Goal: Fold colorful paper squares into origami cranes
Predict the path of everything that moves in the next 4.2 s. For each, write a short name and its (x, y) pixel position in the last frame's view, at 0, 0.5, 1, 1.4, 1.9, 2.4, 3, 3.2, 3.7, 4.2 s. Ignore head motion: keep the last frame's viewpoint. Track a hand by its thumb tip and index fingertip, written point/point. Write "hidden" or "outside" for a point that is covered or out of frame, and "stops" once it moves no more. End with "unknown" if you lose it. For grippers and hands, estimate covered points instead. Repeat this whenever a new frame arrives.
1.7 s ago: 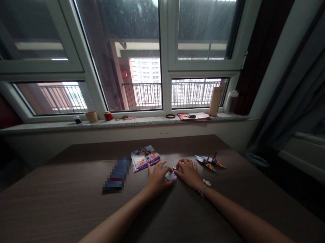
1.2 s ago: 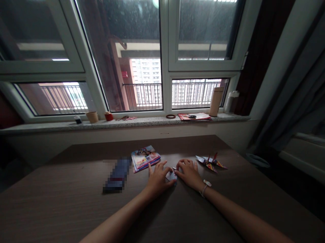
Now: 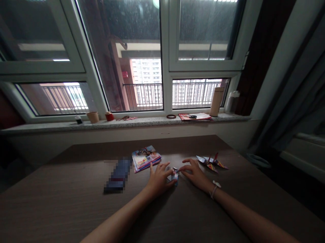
right hand: (182, 171)/(179, 172) (182, 173)/(180, 172) (179, 171)/(180, 173) (178, 173)/(179, 173) (177, 178)/(179, 174) (177, 184)/(179, 174) (175, 182)/(179, 173) (176, 184)/(179, 173) stops

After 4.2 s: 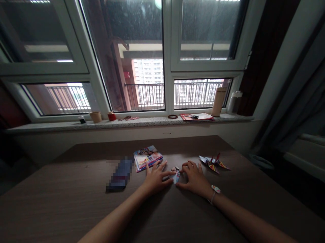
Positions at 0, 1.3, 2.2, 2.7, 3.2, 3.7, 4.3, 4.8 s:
right hand: (177, 185)/(180, 173) (177, 184)/(180, 173) (178, 180)/(179, 172) (179, 172)/(180, 171) (181, 170)/(180, 170) (179, 174)/(177, 173) (179, 175)/(177, 171) (182, 173)/(175, 170)

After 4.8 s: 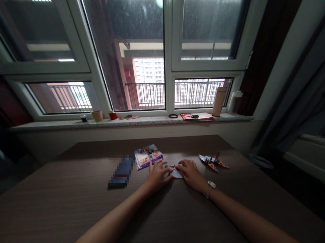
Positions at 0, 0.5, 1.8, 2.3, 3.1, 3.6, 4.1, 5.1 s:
right hand: (181, 171)/(175, 168) (180, 178)/(175, 175) (177, 172)/(179, 172) (181, 168)/(180, 169) (179, 170)/(176, 170) (179, 173)/(174, 172) stops

